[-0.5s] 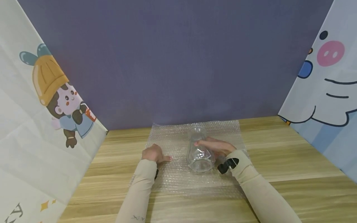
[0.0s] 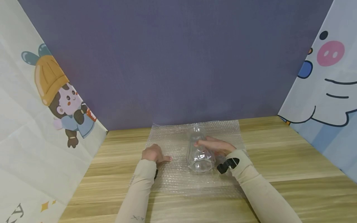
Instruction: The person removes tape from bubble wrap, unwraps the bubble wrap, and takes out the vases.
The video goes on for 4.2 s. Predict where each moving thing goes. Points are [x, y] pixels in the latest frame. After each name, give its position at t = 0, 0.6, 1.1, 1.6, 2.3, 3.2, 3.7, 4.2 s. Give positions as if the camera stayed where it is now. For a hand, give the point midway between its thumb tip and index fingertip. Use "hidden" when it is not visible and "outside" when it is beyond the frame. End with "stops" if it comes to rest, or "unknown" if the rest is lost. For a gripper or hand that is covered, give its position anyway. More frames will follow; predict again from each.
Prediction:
clear glass vase: [200, 151] [200, 148] [200, 145] [202, 140] [206, 135] [213, 129] [217, 126] [221, 124]
right hand: [197, 143] [198, 141] [199, 137] [201, 132] [205, 130] [213, 127] [218, 123] [223, 122]

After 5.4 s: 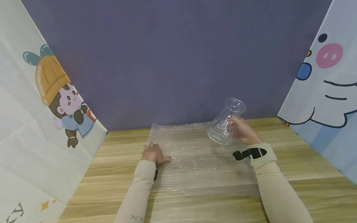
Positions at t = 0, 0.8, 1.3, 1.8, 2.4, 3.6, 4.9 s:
clear glass vase: [227, 123] [231, 122] [233, 122] [234, 123] [233, 125] [237, 126] [246, 123]
right hand: [229, 121] [232, 119] [235, 116] [239, 114] [237, 113] [242, 115] [251, 115]

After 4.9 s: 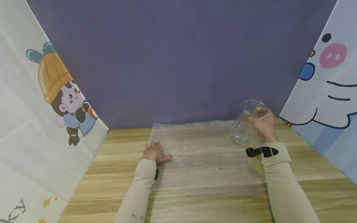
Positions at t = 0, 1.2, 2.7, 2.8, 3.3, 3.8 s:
clear glass vase: [248, 123] [255, 123] [258, 125] stops
right hand: [253, 115] [260, 116] [264, 117] stops

